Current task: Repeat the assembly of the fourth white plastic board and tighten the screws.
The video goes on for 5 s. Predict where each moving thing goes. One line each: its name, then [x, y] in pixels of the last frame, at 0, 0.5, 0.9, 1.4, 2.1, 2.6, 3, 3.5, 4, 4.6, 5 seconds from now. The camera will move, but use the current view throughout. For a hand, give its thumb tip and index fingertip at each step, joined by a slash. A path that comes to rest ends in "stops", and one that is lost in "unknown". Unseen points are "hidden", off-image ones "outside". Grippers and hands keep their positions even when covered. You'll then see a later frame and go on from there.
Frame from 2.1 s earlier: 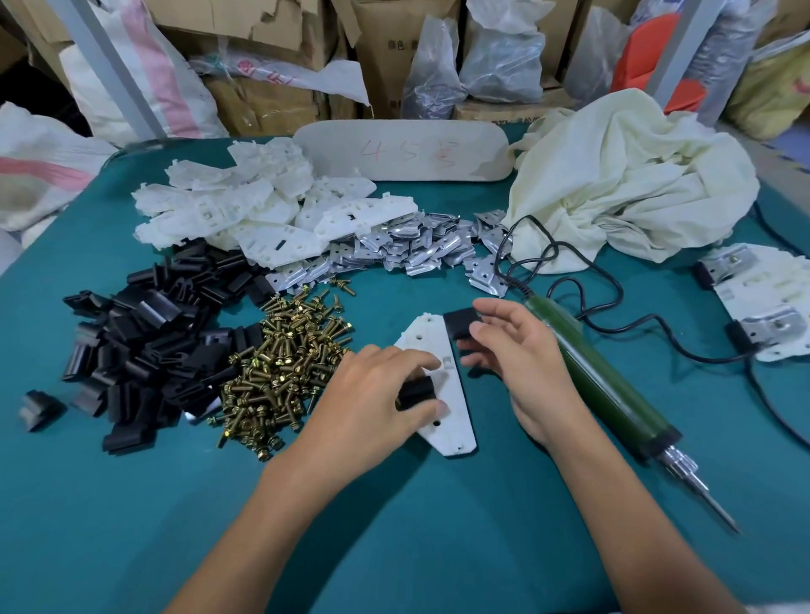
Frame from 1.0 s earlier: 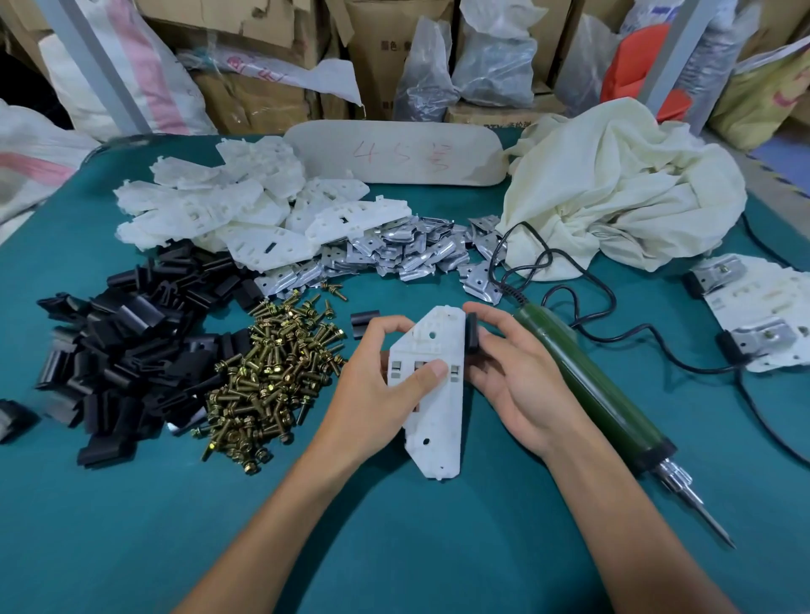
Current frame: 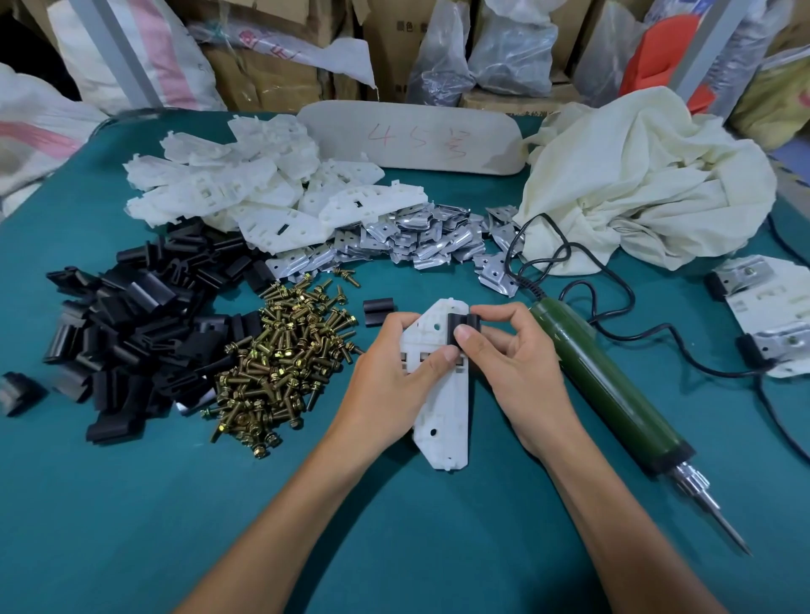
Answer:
white plastic board: [440, 385] [442, 395] [441, 386] [436, 350] [428, 351] [454, 378] [449, 398] stops
black plastic clip: [463, 328] [465, 334] [463, 331] [446, 292] [441, 295] [459, 323] [470, 346] [470, 346] [470, 346] [470, 346] [478, 344]
black plastic clip: [378, 311] [375, 313] [395, 255] [483, 382] [456, 392] [479, 413] [485, 441] stops
silver metal bracket: hidden hidden hidden hidden hidden hidden hidden hidden [403, 304] [414, 304] [449, 337]
left hand: [456, 345]/[436, 327] [456, 347]/[434, 324] [456, 344]/[425, 349] [437, 311]/[418, 321] [433, 309]/[408, 316] [455, 340]/[421, 309] [432, 289]/[428, 293] [422, 250]/[417, 256] [404, 289]/[400, 291] [422, 318]/[408, 301] [460, 350]/[448, 322]
right hand: [460, 328]/[470, 316] [367, 294]/[354, 283] [403, 253]/[389, 236] [496, 376]/[480, 361] [459, 385]/[462, 367] [473, 409]/[480, 397] [477, 311]/[473, 321] [484, 308]/[479, 315] [481, 310]/[478, 320] [501, 308]/[496, 318] [491, 322]/[481, 333]

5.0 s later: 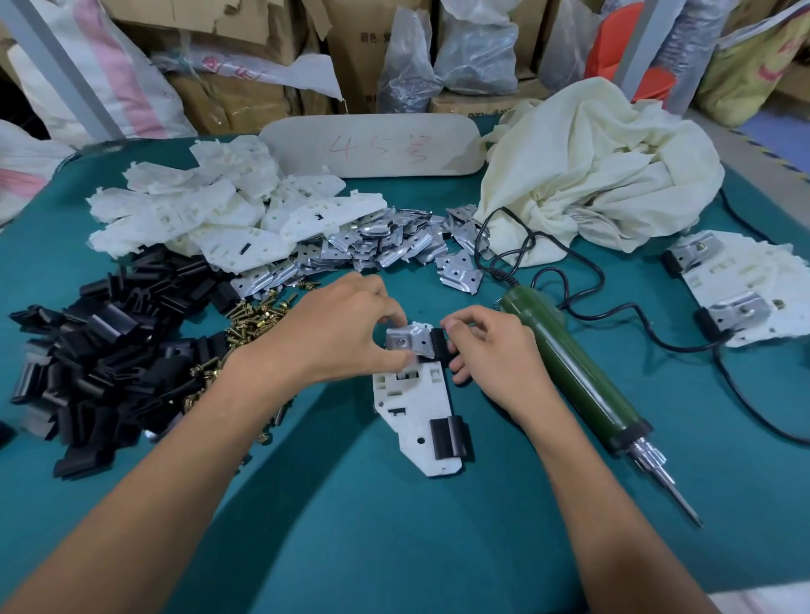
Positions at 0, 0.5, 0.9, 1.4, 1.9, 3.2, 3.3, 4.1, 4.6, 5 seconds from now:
white plastic board: [415, 400] [412, 403] [411, 388] [404, 375] [403, 377] [413, 391] stops
black plastic clip: [440, 343] [438, 342] [437, 336] [437, 329] [437, 321] hidden hidden [435, 335] stops
black plastic clip: [449, 437] [448, 442] [442, 435] [427, 423] [422, 426] [449, 427] stops
silver metal bracket: [410, 339] [411, 342] [421, 329] [426, 317] [419, 319] [408, 335] stops
left hand: [419, 351]/[409, 324] [423, 354]/[408, 321] [403, 328]/[385, 302] [356, 309]/[369, 316] [412, 325]/[407, 331] [376, 294]/[376, 302] [375, 272]/[374, 280] [371, 249]/[367, 255] [367, 300]/[349, 295] [369, 317]/[349, 297]
right hand: [453, 321]/[443, 333] [435, 324]/[427, 326] [435, 326]/[441, 311] [438, 318]/[444, 304] [431, 320]/[437, 304] [429, 319]/[431, 315] [431, 316]/[435, 309] [439, 311]/[442, 308] [442, 309]/[442, 308] [464, 339]/[457, 337]

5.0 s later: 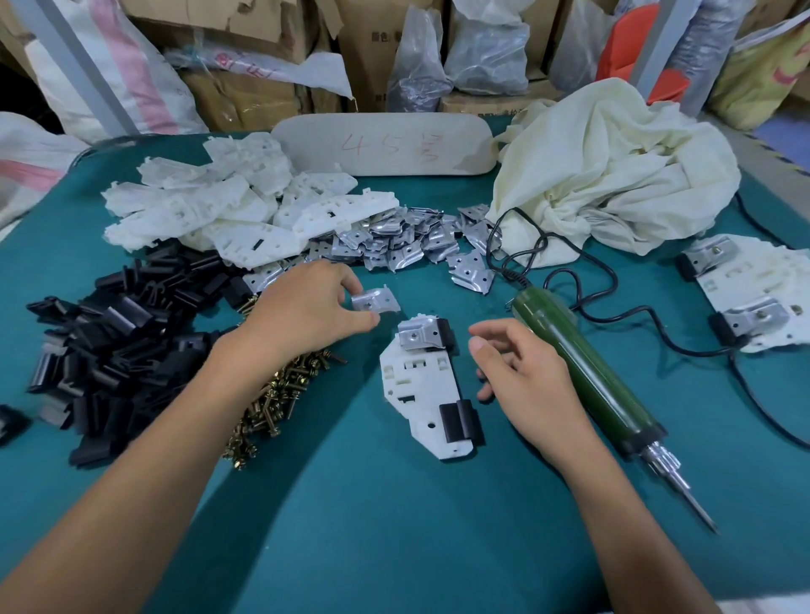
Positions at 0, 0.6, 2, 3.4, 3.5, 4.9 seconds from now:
white plastic board: [421, 387] [428, 382] [411, 316] [418, 325] [414, 338] [424, 398]
black plastic clip: [445, 334] [445, 333] [442, 266] [438, 270] [421, 282] [380, 432]
black plastic clip: [459, 422] [471, 419] [452, 351] hidden hidden [481, 431]
silver metal bracket: [419, 334] [419, 336] [418, 263] [416, 264] [399, 281] hidden
silver metal bracket: [376, 301] [436, 420] [429, 349] [443, 360] [447, 367] hidden
left hand: [382, 315]/[361, 295] [444, 444]/[425, 401] [413, 358]/[412, 323] [374, 345]/[366, 279] [370, 344]/[382, 300] [315, 292]/[312, 293]
right hand: [476, 339]/[470, 336] [483, 404]/[462, 399] [445, 352]/[447, 331] [452, 359]/[457, 322] [459, 362]/[452, 324] [337, 286]/[330, 277]

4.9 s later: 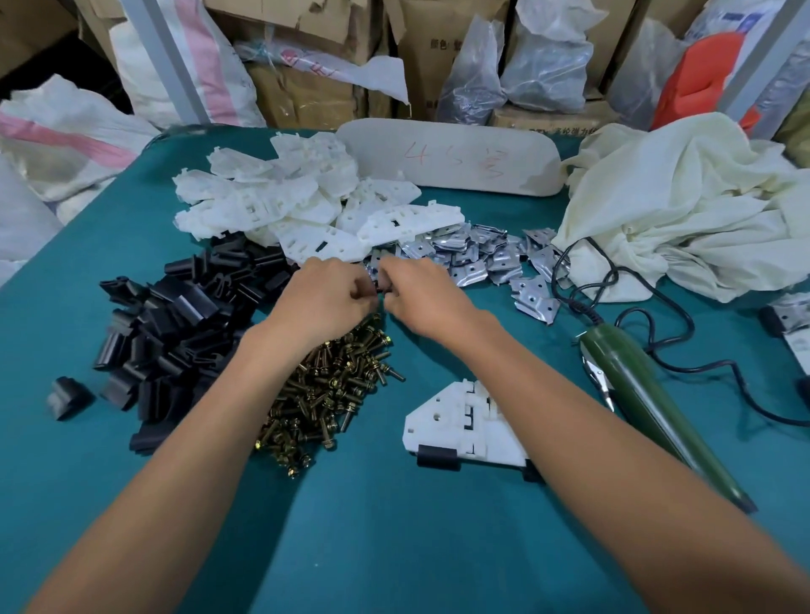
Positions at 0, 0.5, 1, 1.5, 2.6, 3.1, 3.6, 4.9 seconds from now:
white plastic board: [471, 425] [471, 425] [471, 425] [471, 425] [488, 426] stops
brass screw: hidden [528, 368] [549, 427] stops
brass screw: hidden [383, 292] [434, 397] [435, 412] [438, 412] [437, 412] hidden hidden
green electric screwdriver: [658, 411] [658, 411] [658, 411] [658, 411] [658, 411] [658, 411] [658, 418] [801, 283]
left hand: [375, 301]/[372, 302] [379, 293]/[374, 302] [427, 382]/[434, 392] [436, 397]/[433, 418] [441, 420]/[457, 392] [439, 422]/[458, 380] [450, 356]/[450, 382] [520, 488]/[498, 378]
right hand: [396, 297]/[390, 287] [529, 357]/[522, 347] [555, 427]/[551, 417] [541, 436]/[535, 430] [538, 436]/[540, 432] [532, 435]/[543, 429] [634, 398]/[659, 384] [708, 258]/[682, 269]

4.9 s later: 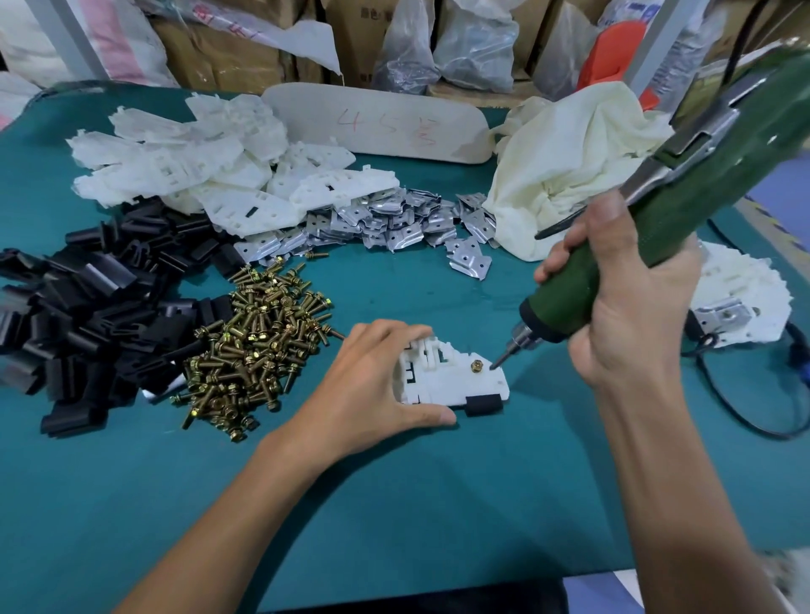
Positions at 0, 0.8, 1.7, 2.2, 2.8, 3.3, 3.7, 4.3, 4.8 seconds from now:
white plastic board: [430, 376] [430, 377] [430, 378] [431, 379] [430, 380] [430, 380] [437, 377] [434, 394] [438, 378]
black plastic clip: hidden hidden hidden hidden hidden hidden hidden [488, 393] [483, 353]
black plastic clip: [483, 404] [483, 405] [484, 405] [484, 405] [484, 405] [485, 405] [484, 405] [409, 338] hidden
brass screw: [477, 366] [476, 367] [476, 366] [476, 367] [474, 368] [475, 369] [474, 369] [391, 357] hidden
brass screw: hidden hidden hidden hidden hidden hidden hidden [473, 418] [488, 378]
green electric screwdriver: [664, 203] [593, 197] [571, 189] [570, 194] [579, 203] [595, 205] [666, 195] [678, 206] [665, 206]
left hand: [458, 422]/[436, 329] [453, 416]/[433, 328] [453, 411]/[432, 324] [452, 409]/[431, 323] [452, 408]/[429, 323] [454, 409]/[430, 323] [461, 401]/[446, 334] [416, 372]/[374, 387] [462, 430]/[435, 339]
right hand: [596, 184]/[583, 208] [497, 210]/[524, 201] [481, 221]/[499, 248] [473, 225]/[495, 252] [493, 232]/[506, 249] [502, 214]/[518, 240] [577, 176]/[582, 209] [589, 192]/[593, 217] [565, 207]/[569, 235]

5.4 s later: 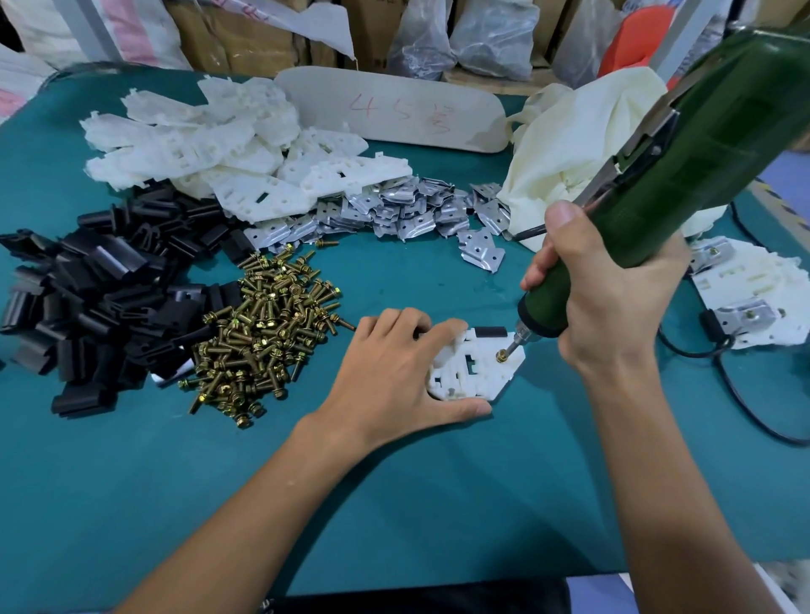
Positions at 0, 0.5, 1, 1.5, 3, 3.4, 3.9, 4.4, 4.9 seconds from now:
white plastic board: [456, 363] [455, 363] [454, 364] [452, 360] [462, 374] [450, 341] [457, 312] [719, 277] [723, 284]
black plastic clip: [491, 332] [489, 331] [488, 332] [484, 328] [500, 343] [483, 301] [466, 263] [652, 231] [667, 263]
black plastic clip: hidden hidden hidden hidden hidden hidden hidden [689, 337] [704, 327]
brass screw: hidden hidden hidden hidden hidden hidden [413, 353] [742, 325] hidden
brass screw: [502, 356] [502, 353] [500, 355] [497, 350] [508, 369] [495, 322] [487, 273] [697, 211] [691, 246]
green electric screwdriver: [652, 196] [622, 173] [624, 184] [619, 177] [583, 331] stops
left hand: [493, 401]/[462, 327] [492, 403]/[462, 322] [492, 402]/[460, 326] [490, 394]/[454, 325] [494, 411]/[469, 332] [480, 371]/[451, 295] [454, 341]/[436, 278] [446, 329]/[444, 307] [442, 333]/[447, 317]
right hand: [551, 198]/[565, 227] [535, 180]/[553, 206] [532, 218]/[542, 233] [533, 215]/[543, 225] [543, 311]/[561, 321] [534, 316]/[530, 314] [472, 325]/[472, 304] [733, 235]/[784, 197] [713, 254]/[732, 227]

